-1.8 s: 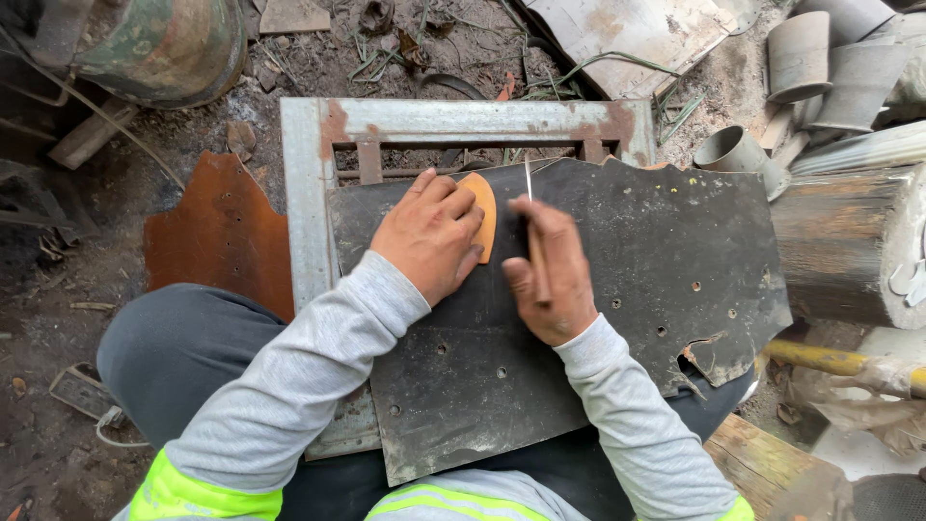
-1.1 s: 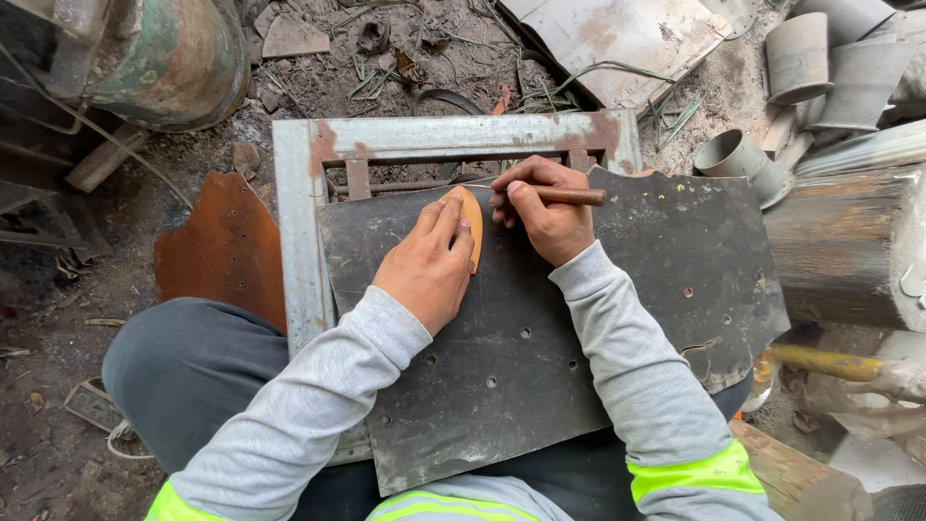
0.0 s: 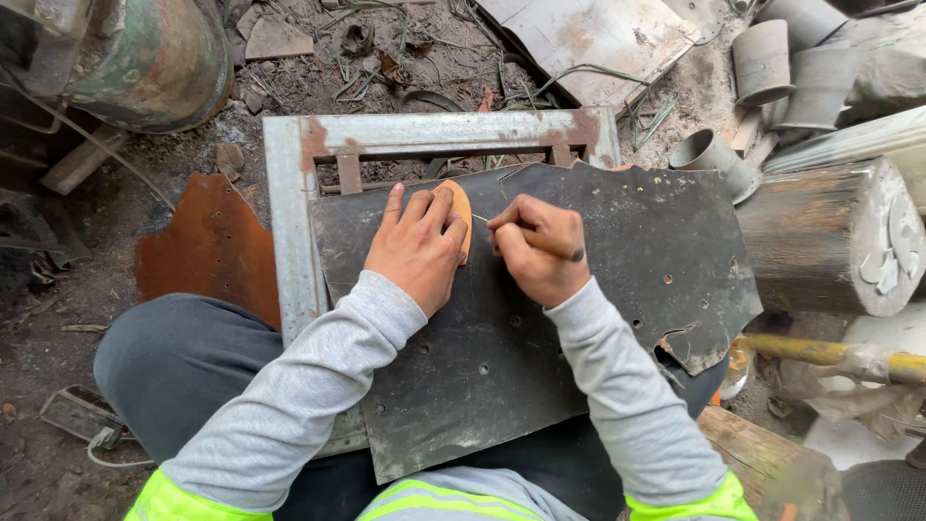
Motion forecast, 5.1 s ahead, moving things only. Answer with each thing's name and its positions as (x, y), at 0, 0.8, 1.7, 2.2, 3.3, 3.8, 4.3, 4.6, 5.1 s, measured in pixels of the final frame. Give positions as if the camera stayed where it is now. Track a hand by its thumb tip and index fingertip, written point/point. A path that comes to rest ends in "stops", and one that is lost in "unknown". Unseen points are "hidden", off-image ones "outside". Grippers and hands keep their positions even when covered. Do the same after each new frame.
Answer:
wooden-handled awl: (530, 236) (516, 309) (486, 319) (530, 306) (434, 166) (436, 161) (440, 159) (432, 157) (412, 160)
left hand: (455, 259)/(453, 224) (452, 262)/(453, 226) (446, 248)/(449, 231) (450, 247)/(453, 236) (504, 253)/(498, 228) (501, 258)/(493, 238) (502, 261)/(494, 243) (502, 264)/(495, 246) (503, 250)/(498, 234)
right hand: (509, 221)/(496, 225) (498, 288)/(488, 289) (468, 294)/(465, 291) (511, 285)/(501, 286) (414, 201)/(430, 197) (418, 192)/(433, 189) (421, 191)/(435, 192) (417, 193)/(431, 186) (392, 177)/(400, 168)

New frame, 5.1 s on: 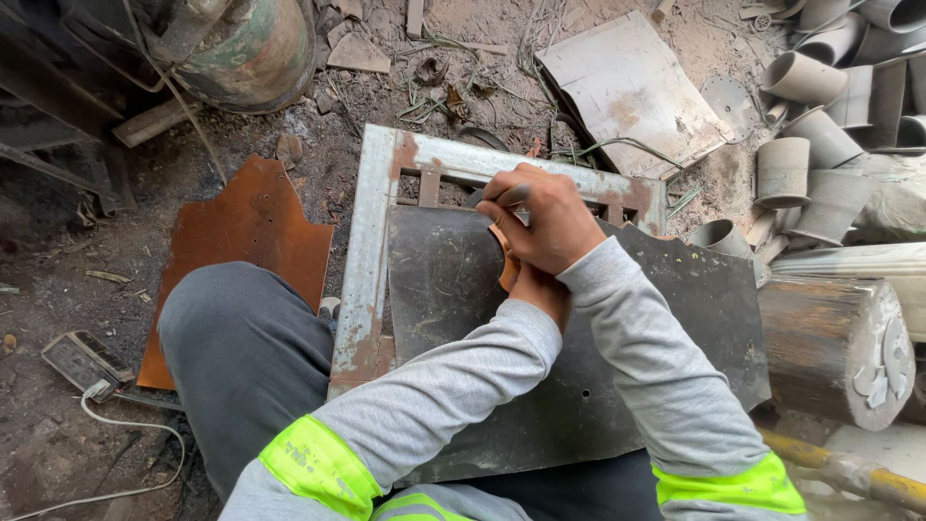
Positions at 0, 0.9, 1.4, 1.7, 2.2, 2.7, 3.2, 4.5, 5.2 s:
wooden-handled awl: (508, 200) (545, 163) (711, 192) (754, 284) (773, 318) (742, 338) (780, 397) (555, 337) (554, 337)
curved orange template: (508, 258) (508, 233) (508, 233) (533, 251) (381, 371) (398, 383) (435, 377) (526, 293) (525, 294)
black sheet with holes: (573, 334) (573, 334) (573, 334) (574, 342) (555, 341) (529, 330) (528, 371) (538, 390) (538, 390)
left hand: (548, 296)/(545, 279) (541, 284)/(529, 258) (529, 272)/(519, 251) (518, 283)/(519, 269) (351, 378)/(357, 369) (367, 370)/(367, 367) (420, 353)/(422, 347) (507, 260)/(518, 251) (498, 249)/(515, 244)
right hand: (485, 211)/(494, 204) (517, 176)/(524, 186) (667, 186)/(664, 184) (745, 261)/(738, 254) (765, 306)/(765, 289) (738, 328)/(745, 311) (774, 374)/(778, 355) (523, 337)/(533, 312) (519, 338)/(529, 322)

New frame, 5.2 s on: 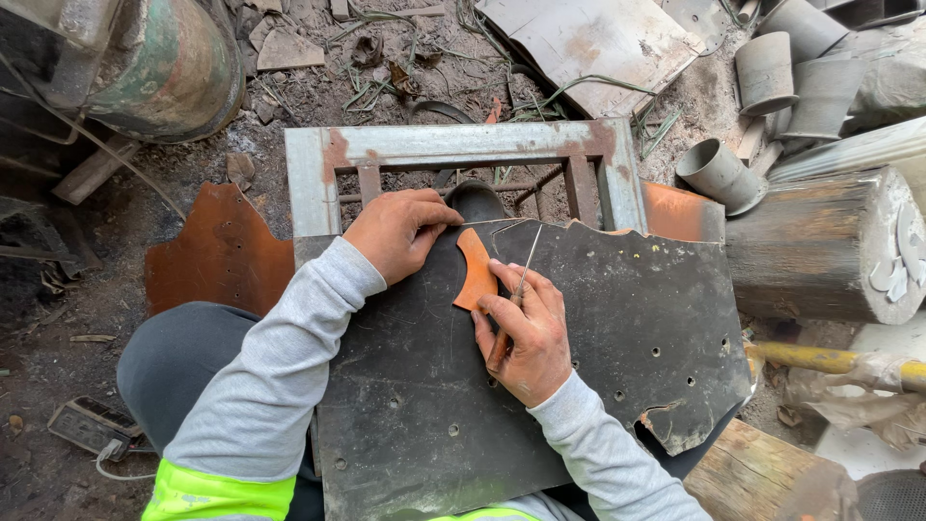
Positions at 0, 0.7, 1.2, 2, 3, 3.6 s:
wooden-handled awl: (512, 308) (517, 303) (515, 300) (516, 300) (568, 260) (550, 249)
left hand: (440, 229)/(456, 219) (434, 237)/(460, 231) (434, 235)/(459, 230) (432, 235)/(459, 229) (473, 295)/(480, 266) (473, 299)/(483, 253)
right hand: (478, 316)/(483, 298) (478, 316)/(486, 292) (479, 313)/(486, 290) (478, 313)/(487, 289) (559, 240)/(539, 230) (522, 235)/(514, 232)

